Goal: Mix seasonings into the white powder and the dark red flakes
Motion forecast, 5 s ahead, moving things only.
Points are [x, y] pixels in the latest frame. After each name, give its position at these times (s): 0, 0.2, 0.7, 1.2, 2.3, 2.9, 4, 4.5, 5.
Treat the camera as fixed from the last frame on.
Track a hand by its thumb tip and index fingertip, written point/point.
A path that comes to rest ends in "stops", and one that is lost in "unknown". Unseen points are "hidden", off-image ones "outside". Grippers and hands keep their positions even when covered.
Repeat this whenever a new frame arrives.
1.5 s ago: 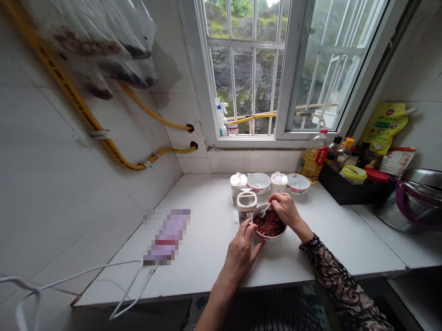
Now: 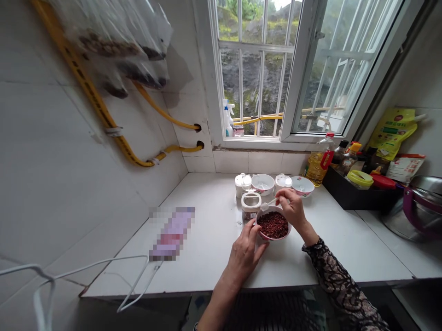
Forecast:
small white plastic spoon: [269, 204] [266, 215] [269, 213] [269, 212] [266, 215] [267, 215] [269, 213] [257, 195] [269, 212]
right hand: [278, 197]/[273, 200] [274, 205]/[270, 209] [279, 203]/[274, 204] [279, 203]/[274, 204] [273, 206]/[268, 209] [276, 206]/[271, 208] [279, 204]/[275, 205] [269, 196]/[264, 198] [276, 204]/[271, 207]

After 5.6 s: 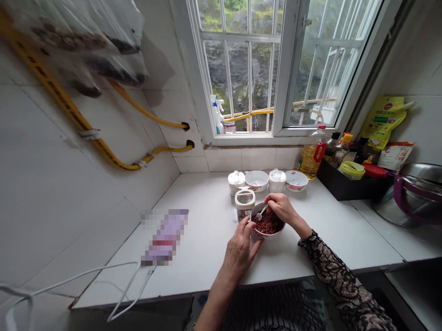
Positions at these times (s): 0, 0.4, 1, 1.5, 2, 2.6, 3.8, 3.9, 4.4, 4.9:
small white plastic spoon: [262, 212] [264, 208] [264, 210] [264, 209] [255, 190] [260, 214] [264, 209] [264, 210] [264, 207] [250, 195]
right hand: [270, 202]/[265, 205] [273, 199]/[269, 201] [272, 201]/[266, 203] [273, 200]/[269, 201] [266, 188]/[262, 190] [267, 203]/[263, 207] [273, 200]/[268, 201] [272, 200]/[267, 202] [273, 197]/[269, 198] [264, 194]/[258, 198]

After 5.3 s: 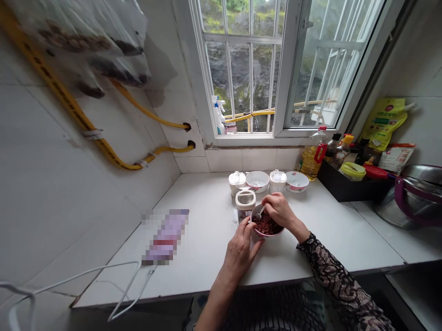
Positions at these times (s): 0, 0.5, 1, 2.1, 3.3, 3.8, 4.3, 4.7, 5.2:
small white plastic spoon: [260, 212] [263, 210] [262, 197] [263, 210] [251, 198] [261, 212] [265, 207] [266, 206] [250, 197]
right hand: [268, 202]/[263, 206] [273, 200]/[269, 201] [273, 191]/[269, 191] [272, 201]/[267, 203] [264, 195]/[257, 197] [268, 203]/[263, 207] [274, 200]/[269, 201] [275, 198]/[271, 198] [261, 194]/[256, 198]

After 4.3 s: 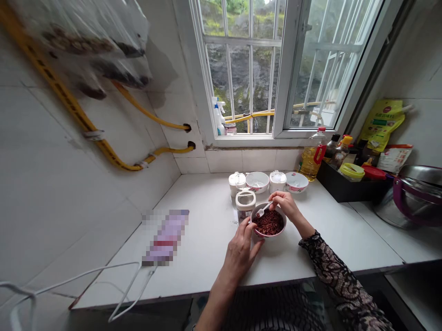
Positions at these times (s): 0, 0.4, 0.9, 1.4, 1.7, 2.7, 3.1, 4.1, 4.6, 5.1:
small white plastic spoon: [265, 208] [266, 206] [250, 197] [261, 213] [263, 210] [265, 213] [265, 213] [250, 197] [262, 213] [266, 209]
right hand: [274, 200]/[269, 201] [275, 198]/[271, 198] [261, 195]/[256, 198] [267, 204]/[263, 208] [272, 201]/[268, 202] [273, 203]/[268, 205] [272, 204]/[268, 206] [260, 195]/[254, 198] [268, 203]/[264, 208] [275, 199]/[270, 201]

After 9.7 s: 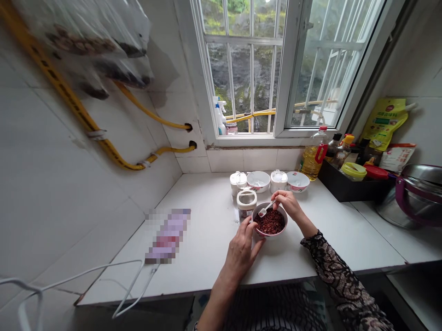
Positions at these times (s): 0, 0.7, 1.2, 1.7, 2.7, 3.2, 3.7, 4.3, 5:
small white plastic spoon: [267, 209] [267, 208] [252, 198] [264, 214] [265, 211] [265, 215] [266, 212] [251, 197] [266, 210]
right hand: [276, 200]/[271, 201] [277, 199]/[272, 200] [263, 195]/[258, 197] [270, 203]/[267, 207] [274, 202]/[270, 203] [272, 205]/[267, 207] [275, 201]/[271, 202] [263, 196]/[258, 199] [273, 200]/[269, 202]

